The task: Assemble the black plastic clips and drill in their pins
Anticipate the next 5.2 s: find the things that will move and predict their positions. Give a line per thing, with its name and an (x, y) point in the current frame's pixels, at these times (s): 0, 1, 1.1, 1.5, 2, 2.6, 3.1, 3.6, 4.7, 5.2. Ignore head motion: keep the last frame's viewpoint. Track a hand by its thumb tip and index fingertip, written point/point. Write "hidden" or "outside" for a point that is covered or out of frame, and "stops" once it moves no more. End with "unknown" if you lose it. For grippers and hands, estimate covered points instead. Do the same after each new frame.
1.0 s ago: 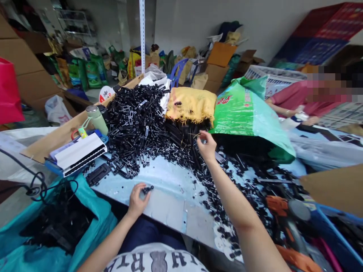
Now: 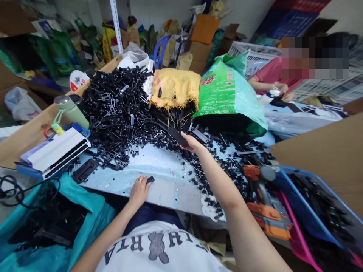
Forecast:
black plastic clip housing: (178, 138) (160, 175) (163, 177) (165, 177) (164, 170) (166, 169) (165, 178) (162, 175) (158, 180) (157, 179)
small black plastic lever: (150, 181) (141, 174) (150, 176) (154, 175) (158, 171) (161, 169) (153, 172) (153, 190) (152, 190) hidden
left hand: (149, 183)/(150, 178) (141, 177)/(142, 172) (149, 178)/(150, 172) (156, 176)/(158, 169) (157, 173)/(159, 164) (160, 169)/(164, 162) (156, 172)/(157, 162) (156, 178)/(163, 175) (169, 181)/(172, 177) (174, 194)/(171, 177)
right hand: (181, 134)/(178, 139) (160, 181)/(159, 175) (159, 177)/(159, 169) (163, 171)/(160, 163) (166, 171)/(164, 160) (165, 173)/(165, 159) (180, 153)/(181, 149) (211, 142)/(213, 139) (179, 192)/(182, 188) (177, 191)/(179, 187)

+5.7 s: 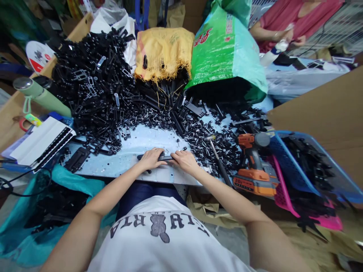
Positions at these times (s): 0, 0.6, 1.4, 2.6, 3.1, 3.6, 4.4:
flat black plastic strip: (167, 159) (158, 166) (158, 166) (163, 164) (160, 164) (175, 160) (166, 164)
left hand: (166, 162)/(165, 151) (139, 134)/(142, 132) (135, 157)/(139, 159) (163, 168)/(159, 154) (155, 167)/(153, 161) (145, 167)/(142, 170) (157, 160)/(152, 159)
right hand: (169, 161)/(172, 158) (175, 138)/(174, 138) (163, 157)/(159, 155) (165, 163)/(163, 153) (164, 163)/(159, 154) (142, 163)/(137, 157) (169, 166)/(178, 163)

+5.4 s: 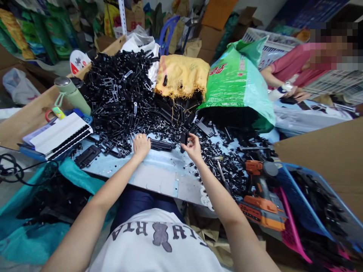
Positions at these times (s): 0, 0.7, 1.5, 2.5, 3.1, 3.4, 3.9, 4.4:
black plastic clip housing: (185, 137) (170, 158) (165, 153) (161, 170) (160, 170) stops
small black plastic lever: hidden (159, 152) (160, 154) (155, 177) hidden hidden hidden hidden
flat black plastic strip: hidden hidden hidden (236, 127) (191, 186) (188, 184) (190, 181) (194, 177)
left hand: (151, 139)/(147, 135) (160, 154)/(162, 147) (160, 153)/(163, 145) (155, 168)/(153, 161) (172, 174)/(173, 165) (170, 186)/(171, 169) (171, 188)/(169, 172) (171, 179)/(168, 169)
right hand: (180, 143)/(186, 135) (170, 151)/(166, 145) (163, 159)/(164, 146) (217, 135)/(219, 137) (177, 184)/(178, 181) (172, 187)/(175, 184) (174, 185)/(178, 183) (176, 179)/(180, 176)

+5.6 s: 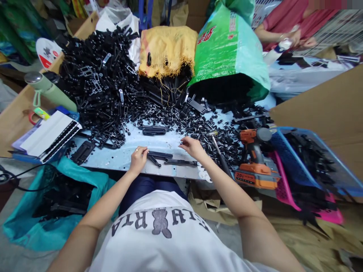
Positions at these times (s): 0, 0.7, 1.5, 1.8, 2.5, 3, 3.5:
black plastic clip housing: (160, 155) (161, 155) (175, 189) (171, 155) (153, 136) stops
flat black plastic strip: (180, 163) (180, 163) (180, 193) (172, 159) (154, 139) stops
black plastic clip housing: hidden hidden hidden hidden (180, 117) (168, 155) (164, 154)
small black plastic lever: hidden hidden hidden hidden hidden (144, 156) (153, 148)
left hand: (148, 150)/(148, 150) (149, 155)/(151, 150) (161, 179)/(172, 185) (167, 164)/(170, 147) (122, 123)/(124, 123) (149, 158)/(151, 155) (152, 149)/(156, 144)
right hand: (180, 146)/(180, 142) (174, 156)/(172, 158) (189, 175)/(178, 185) (170, 127)/(171, 121) (179, 118)/(178, 115) (170, 160)/(170, 149) (161, 146)/(157, 141)

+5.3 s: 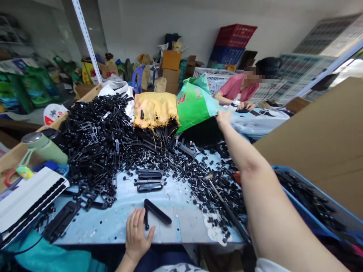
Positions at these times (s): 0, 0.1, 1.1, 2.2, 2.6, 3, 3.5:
black plastic clip housing: (158, 212) (158, 212) (153, 212) (148, 216) stops
flat black plastic strip: hidden hidden (204, 156) (174, 229) (174, 229) (172, 225) (169, 223)
green woven sack: hidden (196, 105) (203, 123) stops
left hand: (150, 225)/(145, 210) (150, 225)/(144, 210) (160, 216)/(164, 211) (171, 233)/(164, 211) (170, 233)/(163, 211) (166, 226)/(160, 205) (166, 223)/(160, 209)

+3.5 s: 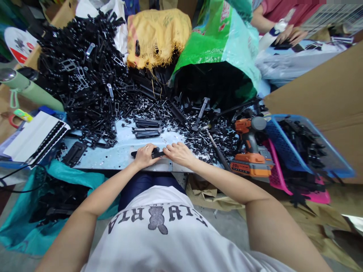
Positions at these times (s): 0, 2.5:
flat black plastic strip: (161, 154) (170, 152)
left hand: (162, 158)/(157, 149) (207, 205)/(205, 200)

